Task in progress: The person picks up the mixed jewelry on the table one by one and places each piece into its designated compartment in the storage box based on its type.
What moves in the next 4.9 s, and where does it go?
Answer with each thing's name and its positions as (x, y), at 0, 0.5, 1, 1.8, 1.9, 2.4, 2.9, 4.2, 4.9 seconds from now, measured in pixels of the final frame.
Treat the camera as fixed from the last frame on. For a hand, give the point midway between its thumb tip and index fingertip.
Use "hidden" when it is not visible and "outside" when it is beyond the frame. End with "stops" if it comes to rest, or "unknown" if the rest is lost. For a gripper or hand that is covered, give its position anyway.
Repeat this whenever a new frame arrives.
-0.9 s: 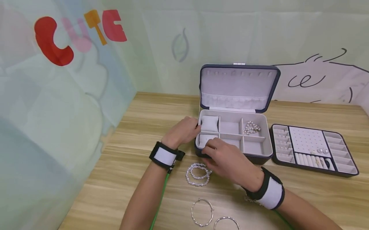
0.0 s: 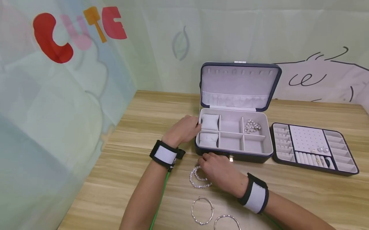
coiled white pearl bracelet: (199, 177) (202, 176) (204, 165) (214, 144) (218, 143) (232, 129) (237, 118) (228, 121) (225, 124)
right hand: (196, 165) (197, 168) (196, 164) (209, 142) (213, 141) (219, 132) (224, 122) (218, 123) (218, 129)

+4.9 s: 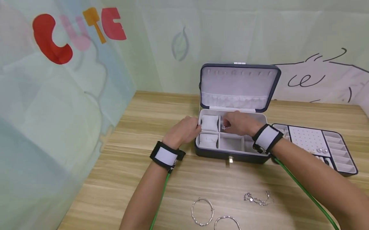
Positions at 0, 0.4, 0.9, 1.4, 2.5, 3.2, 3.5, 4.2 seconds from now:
thin silver chain: (257, 200) (257, 200) (257, 200) (257, 200) (257, 200) (256, 200) (255, 196) (256, 181)
right hand: (218, 130) (217, 130) (218, 128) (230, 133) (258, 192) (264, 191) (260, 185) (248, 171)

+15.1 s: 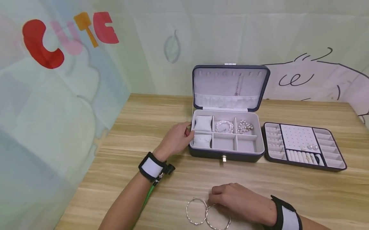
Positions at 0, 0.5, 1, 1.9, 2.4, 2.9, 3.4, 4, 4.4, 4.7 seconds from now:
silver bangle: (218, 217) (218, 211) (216, 199) (225, 155) (225, 142) (225, 140) (223, 143) stops
right hand: (205, 204) (205, 200) (208, 186) (218, 147) (220, 135) (221, 133) (218, 137) (216, 137) (216, 139) (216, 141)

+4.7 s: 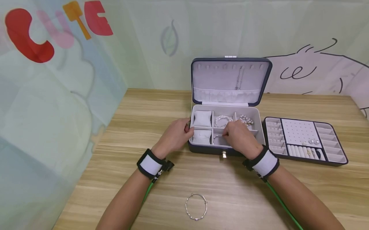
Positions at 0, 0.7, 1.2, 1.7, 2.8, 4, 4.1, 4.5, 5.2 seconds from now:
silver bangle: (196, 207) (196, 207) (196, 207) (196, 207) (197, 210) (203, 190) (204, 187) (216, 169) (233, 145)
right hand: (216, 138) (214, 136) (190, 177) (187, 208) (189, 206) (192, 180) (193, 178) (206, 162) (225, 137)

